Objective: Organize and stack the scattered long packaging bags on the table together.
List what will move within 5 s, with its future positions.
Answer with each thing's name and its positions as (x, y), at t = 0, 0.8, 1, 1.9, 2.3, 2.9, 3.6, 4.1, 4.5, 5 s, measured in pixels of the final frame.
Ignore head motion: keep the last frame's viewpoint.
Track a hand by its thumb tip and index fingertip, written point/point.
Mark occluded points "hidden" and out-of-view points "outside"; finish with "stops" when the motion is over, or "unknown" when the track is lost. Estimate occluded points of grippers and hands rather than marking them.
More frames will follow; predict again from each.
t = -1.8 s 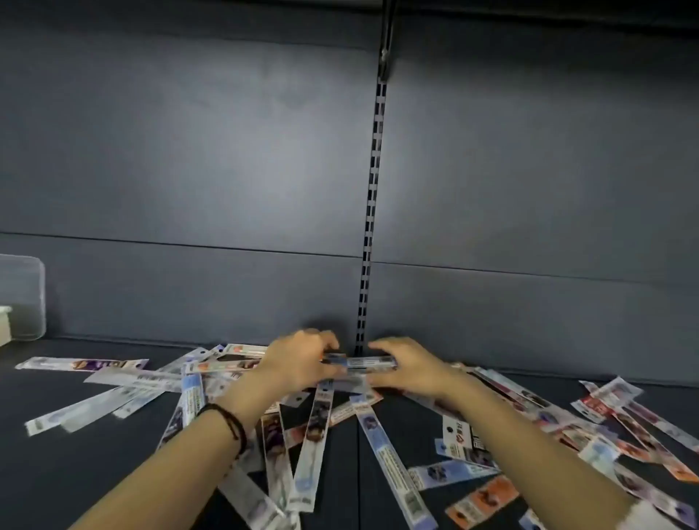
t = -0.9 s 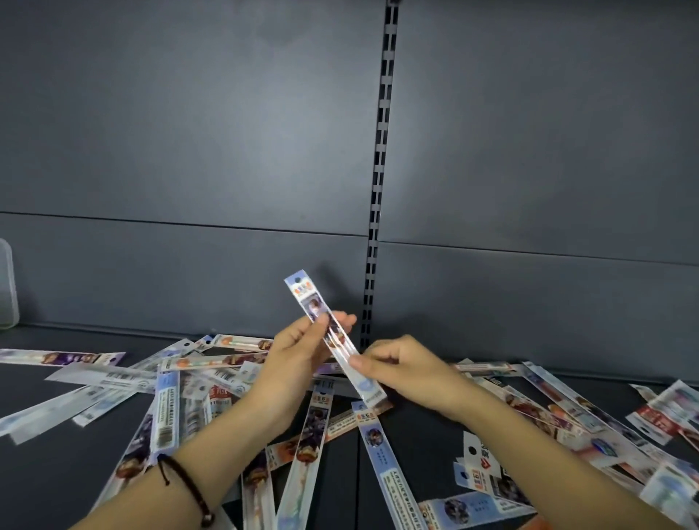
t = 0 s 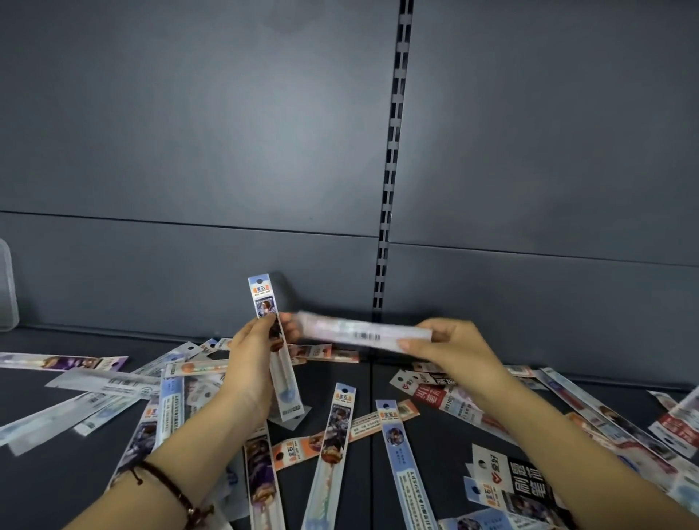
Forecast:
bundle of long packaging bags: (276, 348) (319, 329) (311, 335) (352, 366) (346, 366) (369, 363) (314, 334) (323, 355) (345, 367) (364, 381)
white bag with pink print: (364, 333) (310, 320) (305, 333) (351, 366) (343, 365) (362, 363) hidden hidden hidden hidden
purple cartoon packaging bag: hidden hidden hidden hidden (454, 369) (422, 420) (350, 359) (379, 340) (405, 358) (409, 358)
left hand: (273, 315)/(292, 317) (325, 314)/(339, 295) (325, 317)/(338, 301) (366, 342)/(383, 326) (358, 342)/(373, 328) (382, 347)/(398, 339) (320, 316)/(331, 296) (328, 330)/(334, 324) (355, 338)/(363, 339) (383, 357)/(394, 349)
right hand: (399, 344)/(400, 339) (328, 391)/(350, 388) (328, 391)/(345, 386) (459, 404)/(450, 378) (459, 352)/(444, 322) (390, 345)/(391, 331) (372, 407)/(386, 385) (413, 362)/(402, 325) (397, 375)/(387, 344) (409, 338)/(403, 338)

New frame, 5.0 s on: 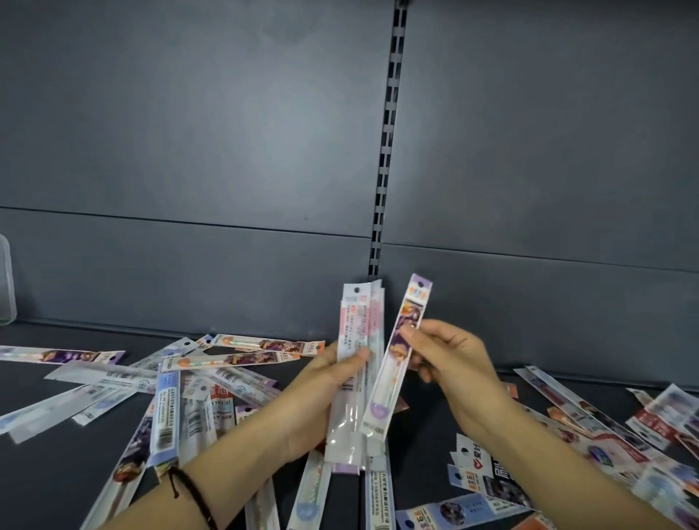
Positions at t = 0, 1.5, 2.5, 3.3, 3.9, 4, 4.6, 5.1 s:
bundle of long packaging bags: (355, 375) (226, 339) (281, 364) (276, 365) (148, 293) (151, 297) stops
purple cartoon packaging bag: (398, 353) (231, 333) (281, 351) (257, 344) hidden hidden hidden hidden
blue cartoon packaging bag: (311, 492) (301, 446) (266, 345) (235, 355) (122, 292) (132, 293) (128, 296) (131, 299)
blue packaging bag with barcode: (380, 490) (321, 414) (276, 321) (243, 329) hidden hidden hidden hidden
orange cartoon packaging bag: hidden hidden (182, 353) (182, 353) (182, 353) (182, 353) (231, 354) (237, 290)
orange packaging bag with barcode: hidden hidden (144, 318) (144, 318) (144, 318) (144, 318) (171, 329) hidden
left hand: (373, 352)/(384, 345) (244, 312)/(258, 319) (300, 345)/(315, 345) (294, 359)/(311, 341) (183, 282)/(183, 282) (182, 286)/(176, 289) (181, 282)/(172, 285) (178, 281)/(169, 283)
right hand: (399, 334)/(392, 334) (298, 389)/(337, 372) (310, 294)/(319, 273) (276, 304)/(287, 293) (285, 347)/(287, 330) (259, 370)/(269, 332) (264, 365)/(279, 342) (297, 326)/(299, 318)

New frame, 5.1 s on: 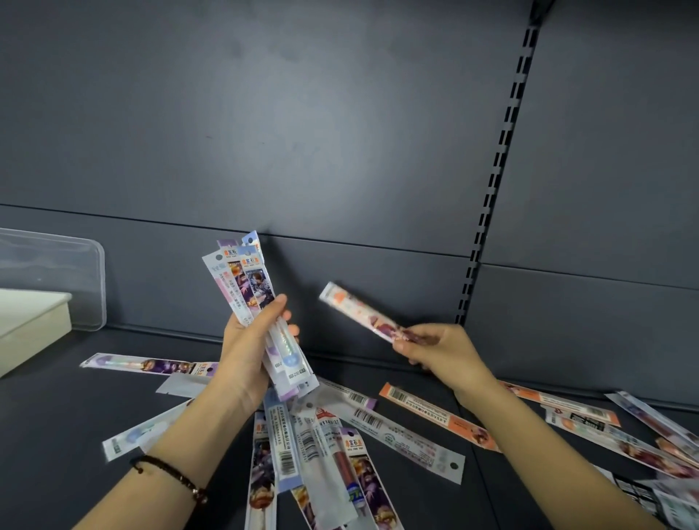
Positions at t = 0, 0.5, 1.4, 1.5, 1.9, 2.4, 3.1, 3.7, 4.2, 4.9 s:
bundle of long packaging bags: (262, 317) (326, 341) (305, 338) (310, 340) (313, 356) (324, 366) (355, 395) (344, 381) (329, 378) (352, 373)
orange cartoon packaging bag: (366, 314) (341, 317) (327, 318) (328, 319) (385, 308) (392, 309) (414, 372) hidden hidden hidden
orange packaging bag with barcode: hidden hidden (405, 317) (417, 314) (467, 274) (465, 277) (462, 254) (437, 289) (433, 281) (425, 354)
left hand: (288, 298)/(279, 299) (358, 326)/(348, 316) (334, 322)/(333, 320) (339, 324)/(339, 323) (335, 323)/(343, 318) (333, 312)/(353, 337) (395, 360)/(389, 370) (369, 340)/(367, 347) (349, 334)/(355, 340) (368, 339)/(376, 335)
right hand: (395, 345)/(394, 336) (357, 359)/(354, 355) (378, 343)/(366, 351) (387, 334)/(374, 340) (437, 299)/(429, 294) (435, 303)/(426, 298) (427, 294)/(410, 298) (435, 298)/(410, 300) (444, 283)/(425, 274) (387, 316)/(393, 332)

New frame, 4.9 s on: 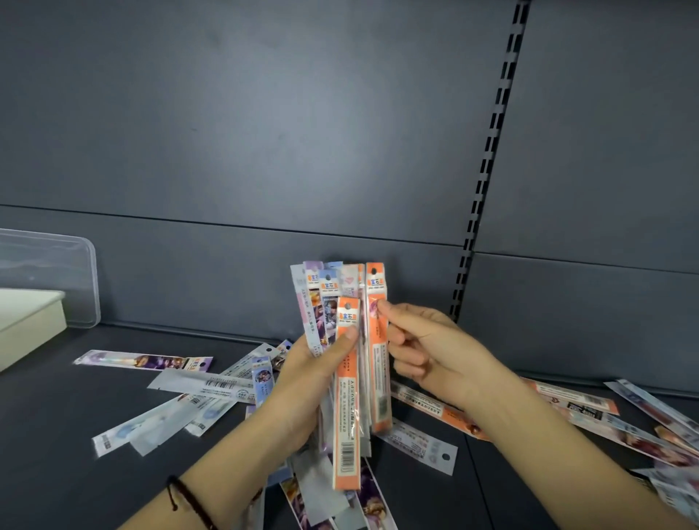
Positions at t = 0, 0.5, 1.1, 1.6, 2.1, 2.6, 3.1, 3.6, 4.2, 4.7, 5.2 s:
bundle of long packaging bags: (341, 366) (355, 369) (308, 323) (298, 335) (340, 354) (302, 326) (321, 355) (331, 360) (359, 375) (384, 405) (378, 391)
orange packaging bag with barcode: (378, 345) (369, 369) hidden hidden hidden hidden hidden hidden hidden hidden hidden
clear bag with red label: (415, 445) (415, 445) (409, 421) (414, 361) (392, 321) (392, 357) (399, 324) (409, 297) (441, 326) (405, 354) (390, 352)
orange packaging bag with barcode: (437, 410) (437, 410) (437, 416) (494, 408) (460, 413) (488, 435) (481, 370) (504, 347) (473, 338) (472, 334) (464, 381)
left hand: (357, 332)/(366, 328) (382, 352)/(385, 331) (332, 282)/(324, 294) (319, 297)/(312, 311) (363, 314)/(362, 314) (339, 307)/(325, 301) (343, 328)/(340, 333) (354, 336)/(349, 336) (377, 341)/(379, 337) (401, 355)/(421, 356) (378, 327)/(402, 338)
right hand: (375, 308)/(381, 324) (364, 317)/(375, 336) (419, 436)/(412, 394) (442, 378)/(445, 378) (414, 379)/(407, 379) (418, 408)/(419, 395) (433, 357)/(427, 297) (479, 336)/(438, 298) (440, 311)/(440, 325) (443, 314)/(436, 318) (400, 363)/(390, 338)

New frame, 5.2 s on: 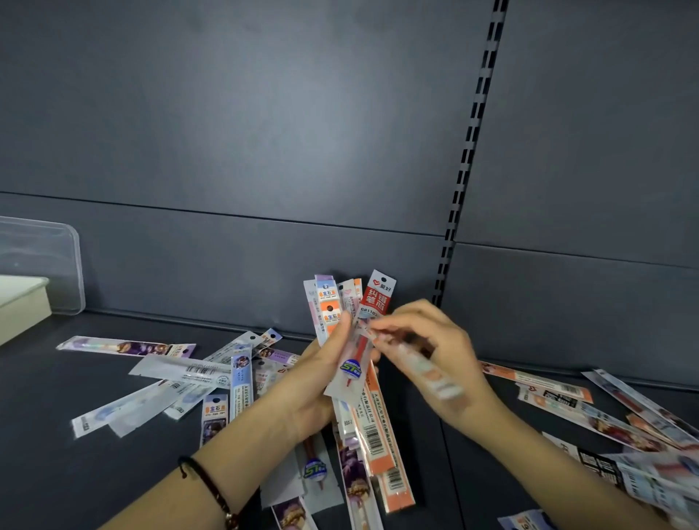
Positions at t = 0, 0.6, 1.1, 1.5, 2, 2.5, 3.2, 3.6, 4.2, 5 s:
bundle of long packaging bags: (354, 377) (339, 358) (349, 362) (361, 304) (427, 344) (431, 330) (430, 368) (442, 373) (442, 375) (461, 380)
clear bag with red label: (362, 337) (340, 319) (357, 325) hidden hidden hidden hidden hidden hidden hidden
orange packaging bag with barcode: (415, 358) (362, 352) (367, 328) (373, 301) hidden hidden hidden hidden hidden hidden
orange packaging bag with barcode: (535, 381) (535, 381) (535, 381) (535, 381) (522, 377) (517, 376) (519, 359) (504, 372) (503, 378) hidden
orange cartoon packaging bag: (584, 421) (584, 421) (584, 421) (584, 421) (584, 421) (584, 421) (584, 421) (584, 421) (612, 427) (522, 374)
left hand: (354, 314)/(380, 326) (347, 313)/(362, 311) (364, 321)/(370, 311) (399, 315)/(387, 287) (452, 383)/(456, 363) (478, 334)/(454, 335) (456, 346)/(466, 355) (475, 369)/(472, 359) (483, 368)/(465, 358) (493, 376)/(502, 369)
right hand: (376, 349)/(366, 325) (366, 357)/(375, 354) (375, 341)/(376, 345) (411, 305)/(412, 286) (430, 281)/(421, 257) (517, 381)/(515, 373) (472, 356)/(467, 353) (489, 342)/(489, 365) (566, 434)/(552, 409) (481, 321)/(477, 324)

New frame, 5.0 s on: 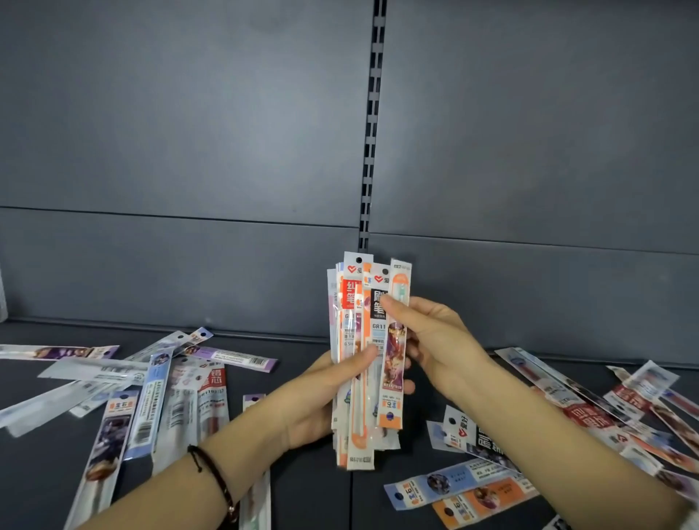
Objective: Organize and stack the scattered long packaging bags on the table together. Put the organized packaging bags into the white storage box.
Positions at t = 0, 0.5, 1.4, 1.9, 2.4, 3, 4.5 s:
bundle of long packaging bags: (358, 358) (331, 343) (321, 333) (360, 335) (383, 336) (358, 387) (345, 386)
orange cartoon packaging bag: (394, 344) (387, 316) (335, 322) (362, 343) (388, 341) (355, 385) hidden
left hand: (381, 352)/(399, 346) (360, 328)/(368, 329) (348, 319)/(357, 310) (388, 383)/(391, 361) (402, 374)/(379, 316) (381, 395)/(358, 328) (140, 366)/(167, 346)
right hand: (378, 302)/(376, 306) (425, 279)/(425, 285) (347, 372)/(349, 373) (333, 274)/(350, 222) (372, 272)/(382, 259) (385, 295)/(366, 310) (173, 425)/(213, 380)

